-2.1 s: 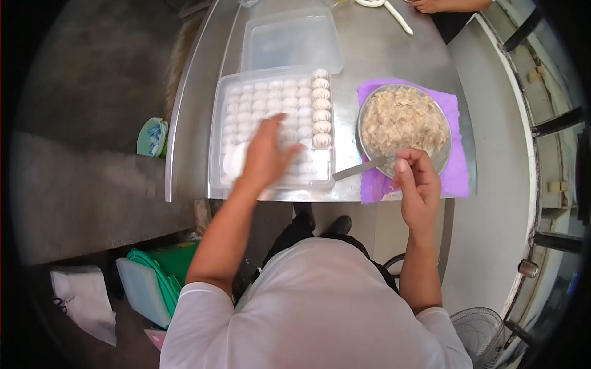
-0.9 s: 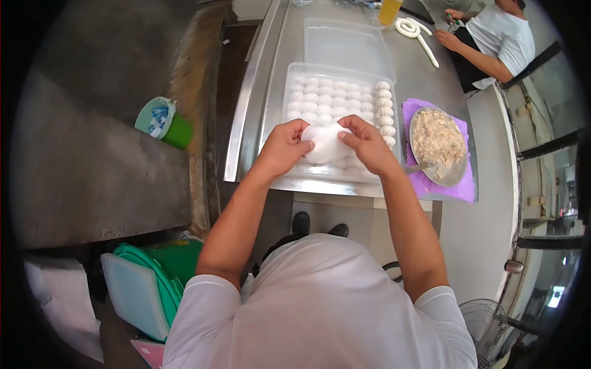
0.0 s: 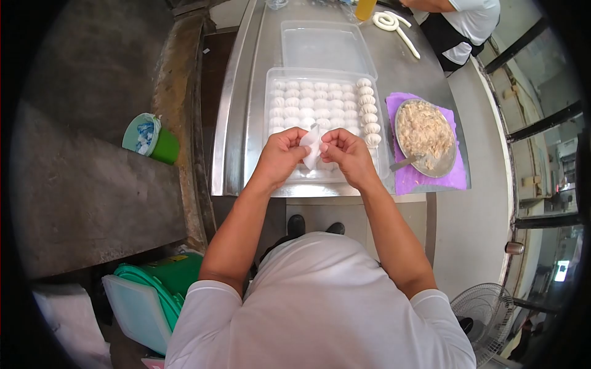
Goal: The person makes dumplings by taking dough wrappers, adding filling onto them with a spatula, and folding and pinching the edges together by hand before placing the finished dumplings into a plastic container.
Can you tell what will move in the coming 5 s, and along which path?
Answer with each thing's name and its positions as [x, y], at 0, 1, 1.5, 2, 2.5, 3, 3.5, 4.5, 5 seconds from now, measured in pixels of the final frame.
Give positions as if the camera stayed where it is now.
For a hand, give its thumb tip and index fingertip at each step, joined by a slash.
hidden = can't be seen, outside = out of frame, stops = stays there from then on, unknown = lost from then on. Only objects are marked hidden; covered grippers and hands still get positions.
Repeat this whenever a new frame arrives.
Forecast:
metal filling spatula: [404, 163] [404, 163] [420, 156] [418, 165] [441, 186] [414, 164] [437, 184] stops
white dough wrapper / dumpling: [316, 148] [444, 169] [449, 200] [443, 196] [447, 188] [441, 190] [448, 187] [452, 184] [454, 183]
left hand: [310, 150]/[316, 140] [371, 152]/[372, 131] [414, 166]/[421, 156] [410, 167]/[418, 162] [434, 189]/[446, 185] [418, 168]/[424, 163] [435, 184]/[448, 179] [433, 200]/[446, 188] [443, 192]/[458, 181]
right hand: [321, 146]/[322, 142] [466, 169]/[450, 152] [464, 196]/[452, 191] [455, 189]/[443, 186] [459, 183]/[447, 177] [455, 182]/[441, 178] [461, 181]/[449, 175] unknown

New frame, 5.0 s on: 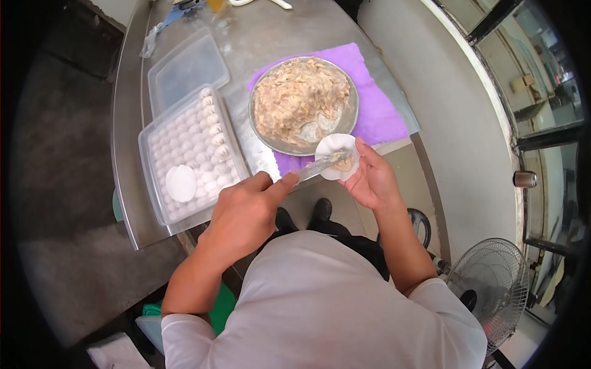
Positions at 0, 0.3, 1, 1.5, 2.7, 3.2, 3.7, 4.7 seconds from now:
metal filling spatula: [314, 169] [287, 145] [287, 137] stops
white dough wrapper / dumpling: [337, 157] [339, 161] [236, 201] [161, 286] [154, 301] [155, 299] [158, 295] [180, 277]
left hand: [268, 201]/[293, 175] [258, 172]/[274, 153] [230, 226]/[231, 195] [181, 302]/[159, 278] [169, 315]/[153, 299] [164, 312]/[152, 299] [167, 304]/[153, 292] [184, 278]/[174, 267]
right hand: [361, 140]/[336, 137] [355, 145]/[337, 143] [261, 226]/[248, 187] [182, 298]/[169, 267] [165, 309]/[156, 303] [168, 306]/[160, 301] [166, 300]/[159, 296] [186, 280]/[180, 272]

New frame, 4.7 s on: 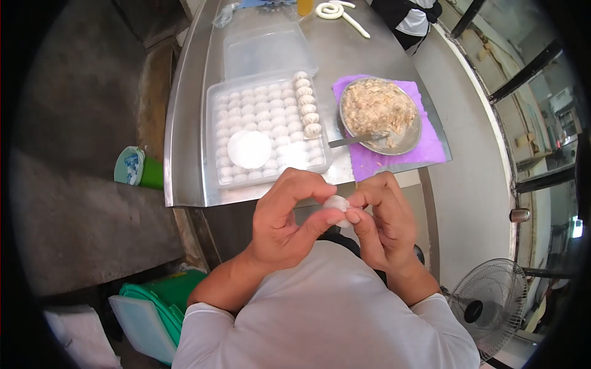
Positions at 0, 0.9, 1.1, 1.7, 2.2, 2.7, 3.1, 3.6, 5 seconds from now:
metal filling spatula: [355, 140] [355, 140] [355, 140] [376, 137] [357, 140] stops
white dough wrapper / dumpling: [338, 209] [426, 162] [420, 162] [432, 172] [409, 170] [350, 158] [318, 163] [307, 158] [316, 138]
left hand: [338, 213]/[337, 195] [421, 160]/[420, 156] [413, 149]/[414, 151] [376, 146]/[384, 133] [390, 152]/[399, 166] [349, 156]/[350, 143] [322, 165]/[323, 149] [309, 162]/[307, 146] [232, 138]/[230, 131]
right hand: [347, 212]/[349, 199] [432, 160]/[435, 155] [429, 160]/[431, 158] [438, 168]/[438, 167] [415, 169]/[416, 163] [363, 149]/[360, 160] [331, 150]/[331, 168] [324, 152]/[322, 166] [265, 142]/[264, 131]

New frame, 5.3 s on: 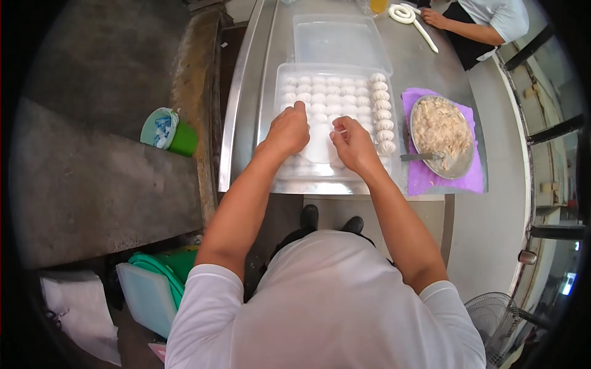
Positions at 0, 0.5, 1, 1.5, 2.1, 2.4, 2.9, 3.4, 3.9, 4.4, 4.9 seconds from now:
metal filling spatula: [419, 157] [419, 157] [419, 157] [419, 157] [419, 157] [419, 157] [419, 157] [431, 148] [436, 163] [441, 157] [438, 166]
white dough wrapper / dumpling: [319, 144] [326, 143] [334, 145] [336, 146] [348, 144] [388, 149] [446, 198] [451, 204] [455, 199] [456, 190] [458, 188]
stack of round white dough wrappers: [318, 146] [321, 144] [328, 147] [331, 147] [327, 141] [317, 134] stops
left hand: [302, 125]/[301, 121] [324, 137]/[326, 130] [330, 143]/[336, 132] [333, 143]/[337, 132] [316, 130]/[316, 119] [311, 130]/[307, 117] [447, 199]/[453, 187] [429, 161]/[435, 150] [429, 168]/[428, 162] [434, 164]/[437, 158] [434, 159]/[437, 161]
right hand: [333, 135]/[336, 126] [332, 138]/[336, 140] [341, 142]/[342, 139] [339, 146]/[341, 138] [353, 143]/[353, 139] [401, 139]/[397, 130] [459, 179]/[443, 174] [463, 198]/[454, 192] [468, 192]/[456, 189] [469, 183]/[457, 176] [471, 182]/[460, 175]

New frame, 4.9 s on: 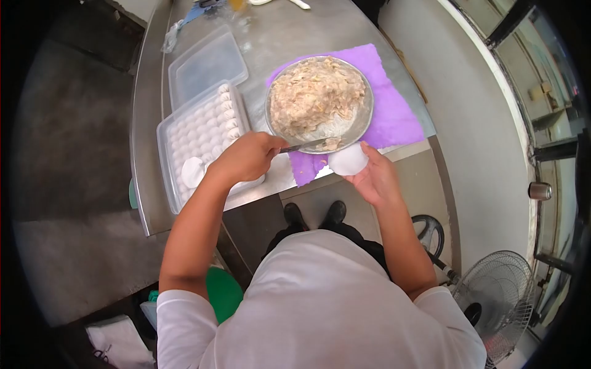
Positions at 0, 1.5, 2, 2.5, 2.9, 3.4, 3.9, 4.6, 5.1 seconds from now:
metal filling spatula: [303, 146] [330, 168] [332, 168] [328, 170] [329, 170] [293, 152] [284, 142] stops
white dough wrapper / dumpling: [348, 159] [356, 158] [358, 155] [357, 152] [352, 153] [354, 159] [294, 167] [170, 266] [154, 281]
left hand: [274, 148]/[289, 144] [297, 185]/[317, 169] [294, 199]/[311, 183] [290, 200]/[305, 184] [284, 194]/[311, 172] [268, 173]/[285, 156] [277, 162]/[287, 160] [188, 275]/[169, 255] [167, 291]/[151, 274]
right hand: [364, 143]/[347, 140] [377, 141]/[356, 140] [382, 143]/[360, 139] [382, 139]/[358, 135] [379, 137]/[353, 136] [371, 146]/[353, 144] [301, 186]/[297, 157] [186, 274]/[179, 242] [166, 288]/[161, 281]

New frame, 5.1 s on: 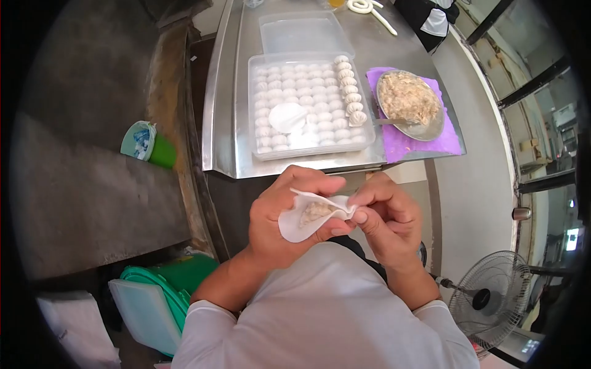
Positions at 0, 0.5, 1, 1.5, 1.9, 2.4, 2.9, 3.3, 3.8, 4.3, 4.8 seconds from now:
white dough wrapper / dumpling: [312, 214] [301, 226] [316, 208] [356, 211] [371, 217] [398, 218] [409, 209] [431, 186] [460, 166] [421, 143] [405, 136]
left hand: [347, 225]/[341, 190] [330, 245]/[325, 210] [339, 227]/[331, 201] [361, 232]/[365, 204] [369, 233]/[374, 207] [394, 218]/[388, 197] [408, 201]/[401, 192] [430, 178]/[422, 173] [465, 164]/[451, 147] [420, 141]/[416, 130] [411, 138]/[405, 125]
right hand: [353, 219]/[353, 204] [333, 227]/[335, 214] [348, 224]/[347, 214] [373, 220]/[379, 211] [385, 224]/[391, 213] [402, 227]/[411, 216] [412, 212]/[414, 201] [438, 188]/[436, 182] [463, 173]/[461, 166] [435, 143]/[429, 141] [413, 123]/[412, 139]

